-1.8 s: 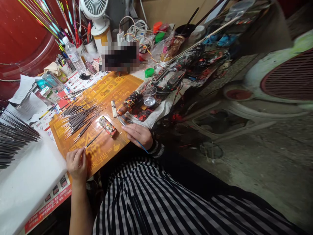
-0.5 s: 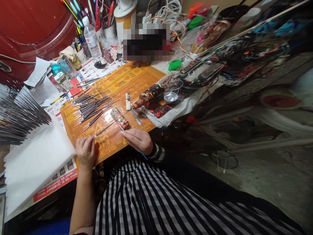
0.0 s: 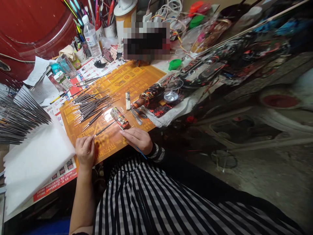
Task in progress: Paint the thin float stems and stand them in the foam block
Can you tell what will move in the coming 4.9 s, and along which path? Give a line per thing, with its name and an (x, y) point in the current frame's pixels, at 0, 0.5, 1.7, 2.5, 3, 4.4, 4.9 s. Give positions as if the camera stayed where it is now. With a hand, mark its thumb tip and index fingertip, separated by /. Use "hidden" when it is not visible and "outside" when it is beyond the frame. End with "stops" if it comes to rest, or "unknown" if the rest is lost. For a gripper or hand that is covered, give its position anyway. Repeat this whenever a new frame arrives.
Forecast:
blue-handled paintbrush: (133, 142) (133, 145) (116, 159) (115, 158) (116, 159) (135, 160) (219, 122)
thin dark float stem: (104, 129) (105, 129) (105, 132) (105, 132) (105, 133) (46, 118) hidden
left hand: (93, 140)/(94, 136) (94, 140)/(95, 136) (95, 141)/(96, 139) (95, 141)/(96, 139) (96, 142)/(97, 139) (47, 127)/(49, 131) (90, 129)/(87, 121)
right hand: (126, 138)/(120, 133) (125, 141)/(119, 136) (111, 153)/(102, 150) (112, 153)/(102, 150) (113, 155)/(103, 153) (126, 152)/(119, 149) (203, 114)/(195, 104)

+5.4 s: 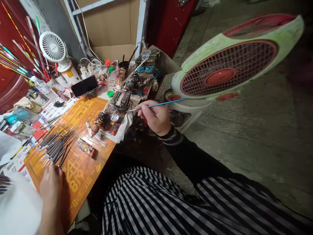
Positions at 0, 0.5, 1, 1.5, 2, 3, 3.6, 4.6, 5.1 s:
blue-handled paintbrush: (156, 105) (126, 113) (126, 114) (137, 111) (137, 115) (97, 155) (111, 157) (110, 156) (104, 174)
thin dark float stem: hidden (68, 161) (68, 163) (68, 168) (73, 168) (75, 167) stops
left hand: (59, 168)/(58, 171) (63, 174)/(62, 174) (64, 175)/(62, 177) (62, 183)/(61, 179) (64, 185)/(64, 181) (65, 187)/(65, 182) (67, 184)/(67, 181) stops
right hand: (142, 105)/(136, 109) (119, 115)/(117, 118) (119, 116)/(117, 119) (126, 113)/(123, 116) (126, 117)/(123, 118) (96, 154)/(86, 147) (104, 154)/(96, 150) (105, 153)/(97, 150) (99, 170)/(90, 169)

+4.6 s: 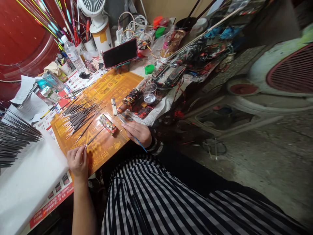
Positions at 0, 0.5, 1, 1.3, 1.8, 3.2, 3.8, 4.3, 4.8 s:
blue-handled paintbrush: (133, 135) (123, 150) (121, 148) (122, 148) (122, 150) (110, 168) stops
right hand: (127, 131)/(120, 126) (117, 146)/(110, 142) (117, 144)/(110, 140) (117, 144)/(110, 141) (116, 146)/(109, 141) (105, 164)/(96, 163) stops

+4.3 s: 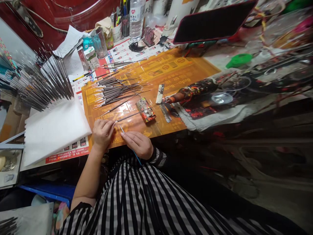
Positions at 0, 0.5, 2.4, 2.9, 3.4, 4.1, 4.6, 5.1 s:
blue-handled paintbrush: (132, 146) (131, 146) (134, 149) (149, 144) (168, 116) (166, 116) (183, 126) (180, 125)
thin dark float stem: (115, 108) (115, 108) (115, 108) (116, 106) (126, 112) stops
right hand: (127, 141)/(121, 135) (128, 141)/(121, 134) (128, 145)/(121, 140) (141, 140)/(138, 133) (164, 116)/(163, 103) (162, 112)/(163, 97) (173, 120)/(176, 108) (170, 120)/(173, 108)

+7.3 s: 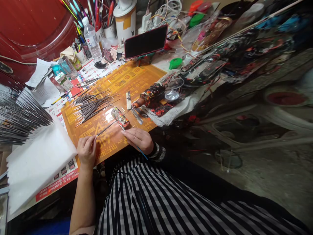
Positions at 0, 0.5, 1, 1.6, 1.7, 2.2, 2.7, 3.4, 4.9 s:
blue-handled paintbrush: (134, 142) (133, 142) (134, 142) (135, 143) (135, 147) (117, 160) (117, 159) (117, 159) (122, 168)
thin dark float stem: (105, 129) (105, 129) (105, 129) (105, 129) (106, 129) (106, 132) (107, 132) (107, 132) (39, 122)
left hand: (95, 140)/(96, 137) (95, 140)/(96, 137) (95, 139)/(96, 137) (95, 140)/(96, 136) (95, 140)/(96, 137) (97, 141)/(98, 139) (97, 141)/(98, 139) (97, 141)/(98, 139) (48, 136)/(49, 135)
right hand: (127, 138)/(123, 132) (127, 138)/(122, 132) (128, 137)/(123, 131) (128, 138)/(122, 132) (126, 142)/(121, 136) (112, 155)/(104, 150) (112, 154)/(103, 150) (112, 155)/(103, 151) (115, 160)/(106, 161)

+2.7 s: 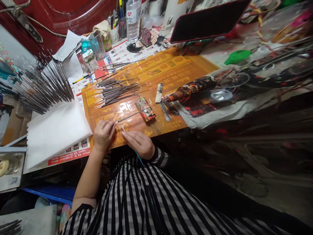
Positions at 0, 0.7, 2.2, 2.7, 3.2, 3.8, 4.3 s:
blue-handled paintbrush: (133, 146) (133, 146) (138, 155) (141, 160) (144, 164) (141, 146) (210, 143)
thin dark float stem: (127, 117) (127, 118) (59, 94) hidden hidden hidden hidden
left hand: (115, 125)/(115, 123) (115, 125)/(115, 124) (65, 110)/(66, 110) (72, 112)/(74, 112) (85, 116)/(88, 117) (97, 106)/(100, 108) (108, 92)/(107, 96)
right hand: (128, 141)/(121, 134) (128, 141)/(120, 135) (129, 147)/(124, 144) unknown

